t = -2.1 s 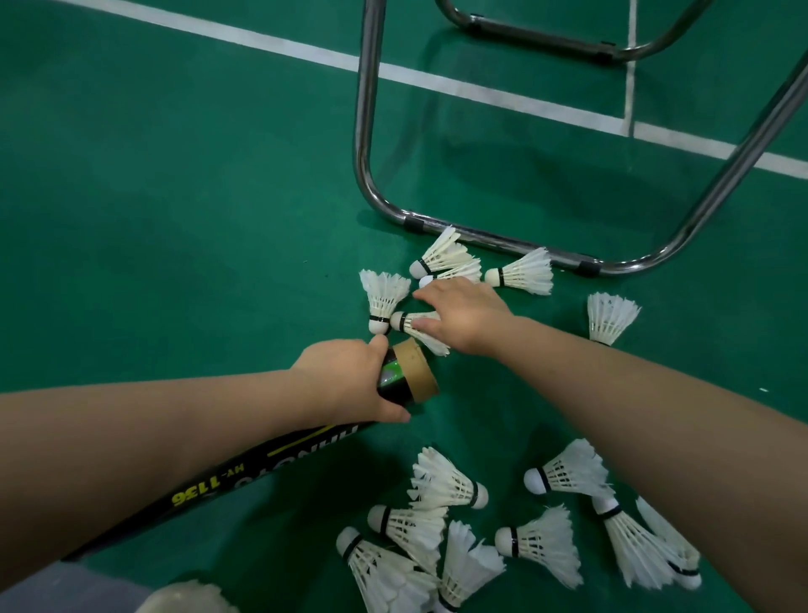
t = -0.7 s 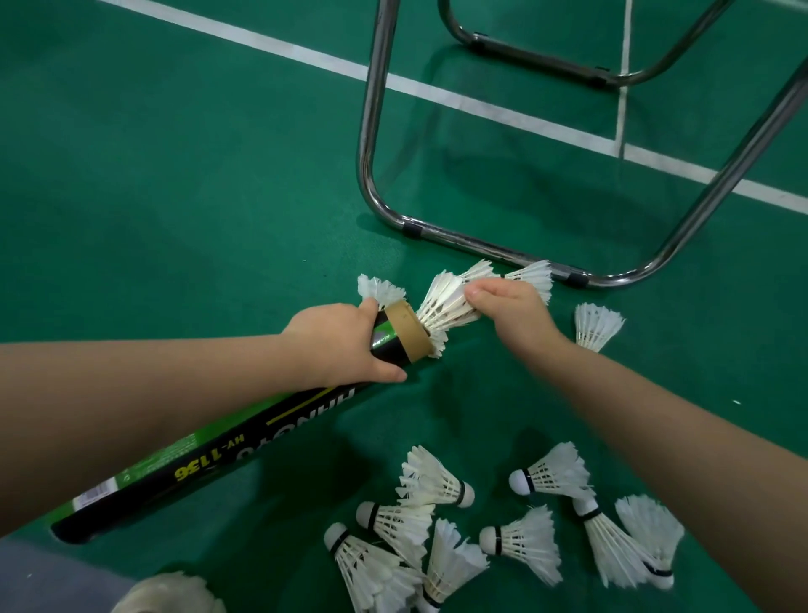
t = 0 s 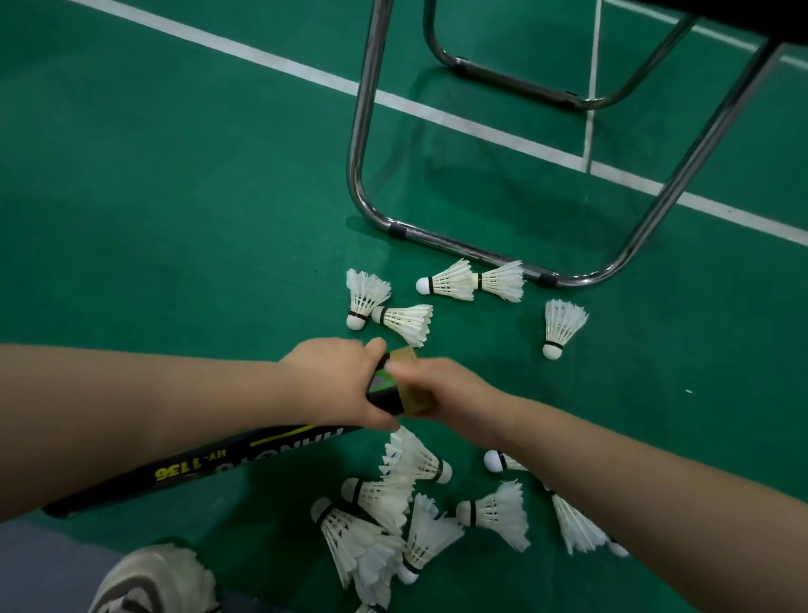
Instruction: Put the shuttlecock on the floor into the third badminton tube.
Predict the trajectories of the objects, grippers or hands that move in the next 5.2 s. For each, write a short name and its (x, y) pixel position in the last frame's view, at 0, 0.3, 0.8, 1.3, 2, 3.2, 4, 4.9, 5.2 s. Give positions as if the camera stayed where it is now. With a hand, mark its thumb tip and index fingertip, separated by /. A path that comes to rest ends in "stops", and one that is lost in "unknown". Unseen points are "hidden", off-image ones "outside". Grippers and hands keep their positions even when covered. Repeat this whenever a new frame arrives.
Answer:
black and green Hangyu shuttlecock tube: (240, 449) (222, 453) (205, 446) (198, 450) (239, 451) (198, 484) (280, 485) (309, 487) (304, 487)
white feather shuttlecock: (405, 322) (405, 322) (403, 314) (419, 339) (431, 386) hidden hidden hidden hidden
white feather shuttlecock: (414, 459) (414, 459) (414, 459) (414, 459) (414, 459) (414, 459) (485, 425) hidden hidden
left hand: (400, 421)/(368, 366) (378, 420)/(349, 366) (365, 407)/(335, 357) (364, 417)/(333, 366) (410, 425)/(374, 362) (356, 476)/(341, 409) (440, 483)/(414, 412) (479, 485)/(447, 412) (469, 482)/(441, 410)
right hand: (377, 377)/(371, 383) (424, 317)/(423, 321) (428, 310)/(424, 328) (436, 323)/(444, 345) (452, 420)/(403, 388) (410, 467)/(388, 438) (501, 432)/(481, 433) (582, 461)/(581, 481) outside

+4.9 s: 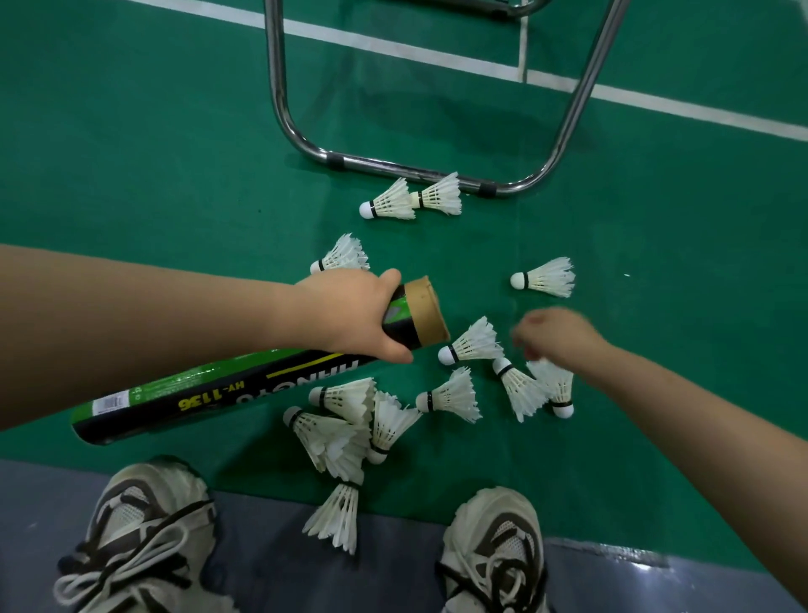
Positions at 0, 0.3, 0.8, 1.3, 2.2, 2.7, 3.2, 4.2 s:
black and green Hangyu shuttlecock tube: (259, 373) (255, 374) (217, 366) (186, 381) (170, 373) (168, 364) (163, 362) (233, 350)
white feather shuttlecock: (345, 399) (345, 399) (345, 399) (345, 399) (345, 399) (285, 366) (340, 324) (387, 267)
white feather shuttlecock: (335, 516) (335, 516) (307, 484) (298, 462) (291, 414) stops
frayed white shuttlecock: (346, 454) (346, 454) (307, 379) (453, 269) stops
white feather shuttlecock: (390, 425) (390, 425) (406, 365) (401, 359) stops
white feather shuttlecock: (451, 397) (451, 397) (464, 374) (469, 357) stops
left hand: (413, 355)/(381, 301) (404, 354)/(375, 300) (362, 329)/(326, 281) (337, 340)/(302, 289) (320, 331)/(279, 282) (307, 314)/(267, 267) (308, 317)/(268, 269) (376, 327)/(342, 275)
right hand: (514, 333)/(514, 350) (409, 517)/(379, 501) (363, 426)/(332, 375) (335, 462)/(310, 429) (336, 374)/(318, 354) (296, 379)/(279, 370) (356, 317)/(355, 308) (369, 298)/(362, 282)

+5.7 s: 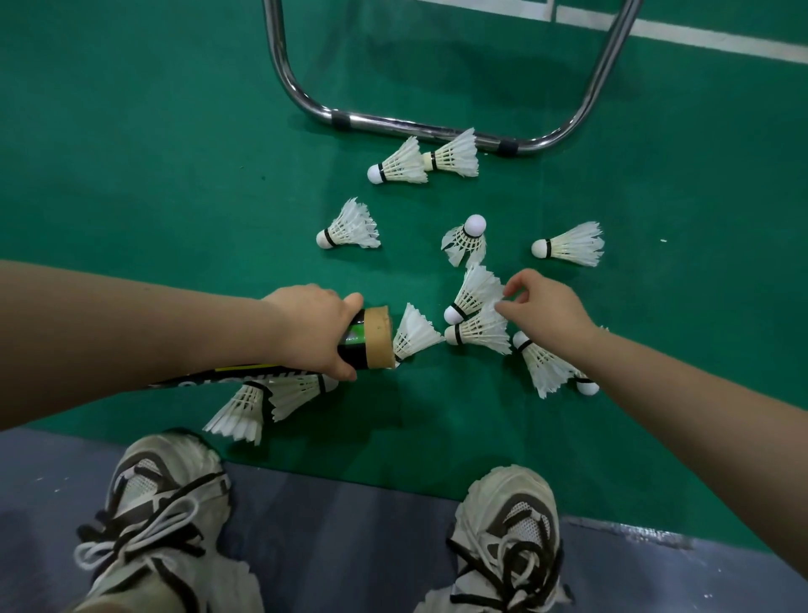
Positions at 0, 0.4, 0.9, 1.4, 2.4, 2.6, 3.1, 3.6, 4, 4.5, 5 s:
black and green Hangyu shuttlecock tube: (259, 369) (246, 369) (325, 353) (337, 339) (236, 340) (197, 340) (118, 366) (62, 388) (14, 387) (70, 378) (91, 393)
white feather shuttlecock: (300, 392) (300, 392) (300, 392) (300, 392) (300, 392) (300, 392) (300, 392) (289, 385) (302, 289) (232, 255) hidden
white feather shuttlecock: (542, 363) (542, 363) (542, 363) (542, 363) (541, 269) (564, 302) (622, 387) stops
white feather shuttlecock: (585, 377) (585, 377) (593, 354) (528, 321) stops
left hand: (358, 373)/(347, 319) (378, 369)/(360, 315) (472, 362)/(451, 303) (484, 349)/(461, 288) (398, 319)/(368, 267) (362, 310)/(329, 255) (283, 316)/(243, 266) (223, 328)/(182, 279) (198, 327)/(159, 277) (229, 316)/(188, 270) (245, 338)/(211, 295)
right hand: (498, 300)/(503, 292) (528, 289)/(527, 271) (585, 349)/(577, 349) (615, 330)/(602, 297) (564, 238)/(564, 212) (509, 250)/(501, 224) (335, 335)/(316, 320) (280, 379)/(278, 366) (294, 262)/(309, 278) (231, 252)/(216, 265) (225, 322)/(200, 316)

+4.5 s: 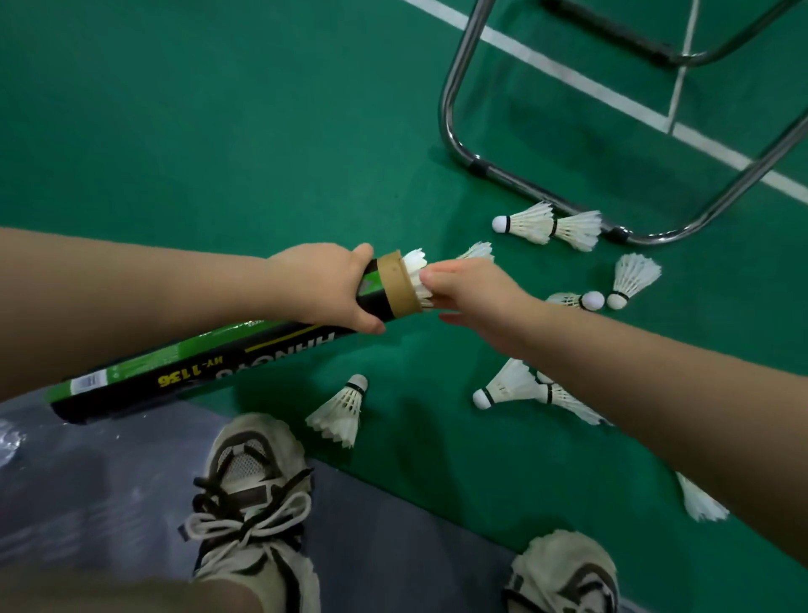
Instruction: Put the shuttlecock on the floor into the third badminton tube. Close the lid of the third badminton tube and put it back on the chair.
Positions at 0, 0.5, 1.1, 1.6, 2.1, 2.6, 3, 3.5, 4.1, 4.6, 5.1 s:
black and green Hangyu shuttlecock tube: (234, 348) (244, 366) (232, 360) (205, 396) (247, 386) (285, 367) (369, 312) (604, 226) (605, 229) (563, 217) (579, 184)
white feather shuttlecock: (340, 411) (340, 411) (340, 411) (350, 403) (425, 342) (453, 311) (547, 216) outside outside outside outside
left hand: (384, 329)/(356, 275) (385, 350)/(363, 302) (372, 338)/(346, 290) (346, 373)/(326, 324) (380, 372)/(361, 321) (416, 346)/(395, 296) (516, 283)/(474, 228) (764, 156)/(716, 79) (741, 157)/(703, 77) (694, 151)/(653, 59) (717, 94)/(658, 38)
right hand: (416, 275)/(407, 285) (381, 334)/(368, 323) (341, 401)/(363, 379) (365, 406)/(368, 386) (424, 348)/(415, 342) (419, 336)/(419, 335) (505, 260)/(504, 248) (754, 96)/(807, 86) (737, 102)/(800, 81) (678, 80)/(679, 66) (682, 21)/(687, 11)

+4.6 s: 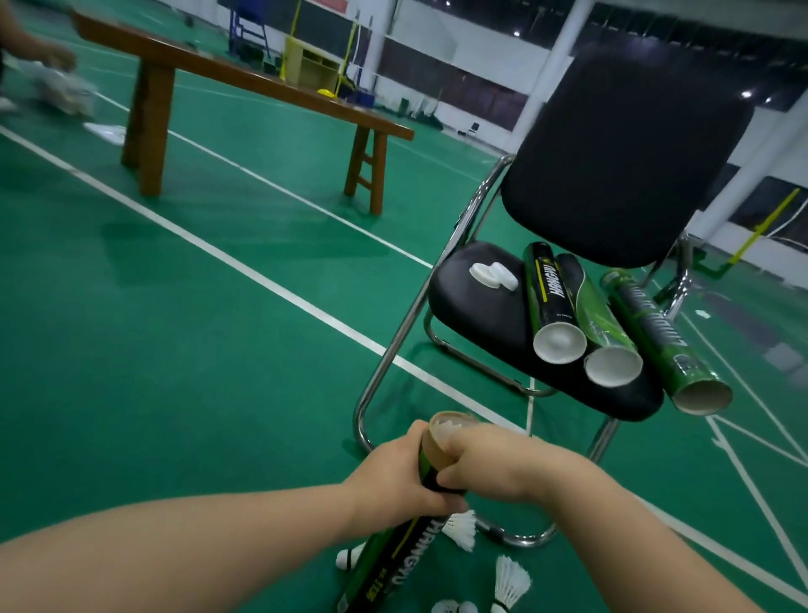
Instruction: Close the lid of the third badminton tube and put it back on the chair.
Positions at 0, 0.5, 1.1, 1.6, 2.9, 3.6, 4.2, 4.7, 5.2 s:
black and green Hangyu shuttlecock tube: (398, 537) (416, 508) (443, 403) (433, 380) (416, 387) (420, 398) (456, 448) (434, 580) (417, 594)
white plastic tube lid: (504, 276) (504, 276) (501, 273) (498, 271) (494, 271) (492, 271) (534, 333) (503, 451) (472, 486)
white feather shuttlecock: (449, 431) (468, 401) hidden hidden hidden hidden hidden hidden hidden
left hand: (465, 502)/(444, 441) (481, 463)/(454, 424) (488, 333)/(464, 318) (483, 320)/(453, 301) (470, 331)/(438, 313) (475, 342)/(444, 322) (527, 405)/(489, 364) (516, 548)/(476, 460) (498, 587)/(470, 478)
right hand: (435, 471)/(436, 463) (446, 434)/(452, 425) (483, 256)/(479, 280) (482, 287)/(488, 275) (485, 291)/(485, 255) (499, 275)/(497, 261) (539, 316)/(527, 322) (528, 433)/(503, 404) (506, 476)/(468, 433)

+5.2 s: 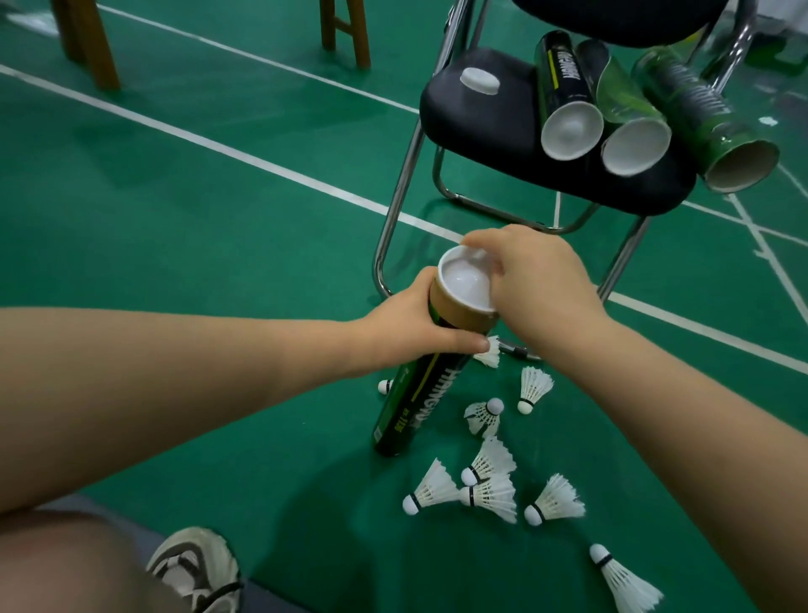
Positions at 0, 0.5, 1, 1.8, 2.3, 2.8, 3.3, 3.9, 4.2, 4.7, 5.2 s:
black and green Hangyu shuttlecock tube: (427, 369) (415, 357) (412, 360) (415, 379) (625, 311) outside (763, 32) (677, 97) (666, 93) (667, 93) (673, 95)
white plastic tube lid: (470, 279) (450, 275) (447, 283) (469, 290) hidden hidden outside (702, 148) (679, 157) (680, 158) hidden
green shuttlecock tube: (704, 118) (704, 118) (704, 118) (704, 118) (704, 118) (704, 118) (704, 118) (704, 118) (715, 76) (720, 78) (718, 95)
left hand: (496, 349)/(469, 276) (433, 236)/(450, 257) (429, 253)/(450, 254) (468, 249)/(462, 275) unknown
right hand: (501, 260)/(461, 230) (459, 254)/(442, 250) (448, 273)/(439, 271) (429, 311)/(431, 323) unknown

